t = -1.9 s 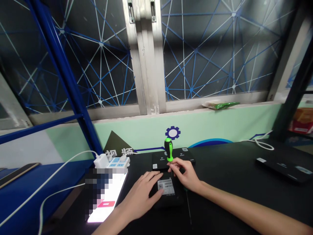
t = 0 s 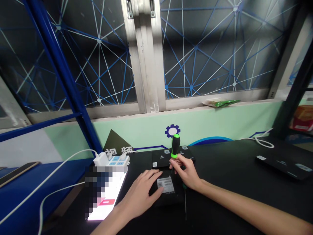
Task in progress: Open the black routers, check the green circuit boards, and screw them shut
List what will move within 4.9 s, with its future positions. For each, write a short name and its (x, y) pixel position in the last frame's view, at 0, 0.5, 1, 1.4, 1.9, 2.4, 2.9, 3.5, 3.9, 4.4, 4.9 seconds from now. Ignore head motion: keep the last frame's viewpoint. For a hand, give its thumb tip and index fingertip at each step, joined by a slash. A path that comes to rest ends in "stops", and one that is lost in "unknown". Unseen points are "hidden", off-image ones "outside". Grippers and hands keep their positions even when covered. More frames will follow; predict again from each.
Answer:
left hand: (163, 188)/(165, 173) (163, 189)/(165, 174) (163, 189)/(165, 173) (163, 189)/(165, 174) (162, 190)/(164, 175) (156, 182)/(156, 176) (153, 181)/(155, 175) (156, 180)/(156, 172) stops

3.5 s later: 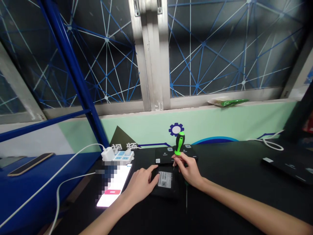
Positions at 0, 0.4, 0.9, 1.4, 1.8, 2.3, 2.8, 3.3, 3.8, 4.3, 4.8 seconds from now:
right hand: (175, 158)/(172, 159) (175, 157)/(170, 159) (175, 158)/(171, 159) (173, 161)/(170, 161) (172, 162)/(169, 162) (172, 162)/(170, 163) (172, 162)/(171, 165) (173, 161)/(169, 162) (172, 161)/(170, 165) stops

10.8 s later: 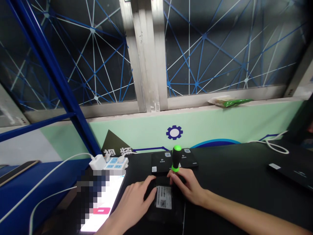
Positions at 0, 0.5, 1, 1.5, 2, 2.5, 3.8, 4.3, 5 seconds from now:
right hand: (172, 176)/(172, 185) (175, 175)/(167, 174) (174, 175)/(170, 179) (172, 176)/(168, 175) (171, 177)/(170, 177) (172, 177)/(167, 176) (172, 177)/(167, 176) (172, 178)/(169, 179) (171, 178)/(169, 180)

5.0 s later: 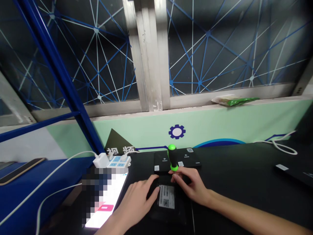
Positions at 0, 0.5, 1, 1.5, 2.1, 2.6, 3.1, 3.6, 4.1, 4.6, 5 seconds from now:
lime green and black screwdriver: (174, 166) (180, 163) (180, 160) (180, 161) (180, 162) (176, 166) (179, 166) (179, 166) (179, 167) (176, 167) (173, 168)
left hand: (157, 187)/(159, 178) (156, 187)/(157, 179) (153, 187)/(145, 201) (154, 185)/(152, 179) (155, 185)/(154, 173) stops
right hand: (174, 177)/(171, 179) (177, 172)/(173, 172) (177, 172)/(173, 170) (176, 173)/(173, 171) (176, 173)/(174, 173) (174, 177)/(173, 180) (175, 175)/(173, 180) (178, 174)/(170, 175) (177, 175)/(170, 177) (176, 177)/(170, 177) (173, 178)/(171, 181)

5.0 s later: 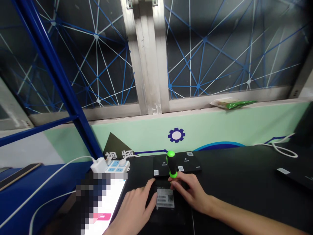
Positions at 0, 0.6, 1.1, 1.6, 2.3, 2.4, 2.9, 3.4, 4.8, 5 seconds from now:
lime green and black screwdriver: (173, 173) (172, 172) (173, 172) (173, 171) (177, 168) (183, 163) (200, 171) (202, 179) (208, 201) (208, 201)
left hand: (154, 193)/(154, 180) (154, 192)/(154, 180) (154, 193)/(155, 180) (155, 193)/(154, 180) (156, 193)/(154, 180) (157, 194)/(154, 180) (159, 196)/(158, 182) (156, 195)/(159, 184) (165, 202)/(158, 180) (166, 207)/(158, 183)
right hand: (173, 183)/(171, 187) (174, 184)/(172, 188) (175, 184)/(173, 187) (171, 184)/(174, 184) (170, 179)/(177, 181) (174, 174)/(176, 176) (194, 161)/(199, 177) (198, 178)/(199, 177) (189, 187)/(190, 187) (190, 186)/(189, 186)

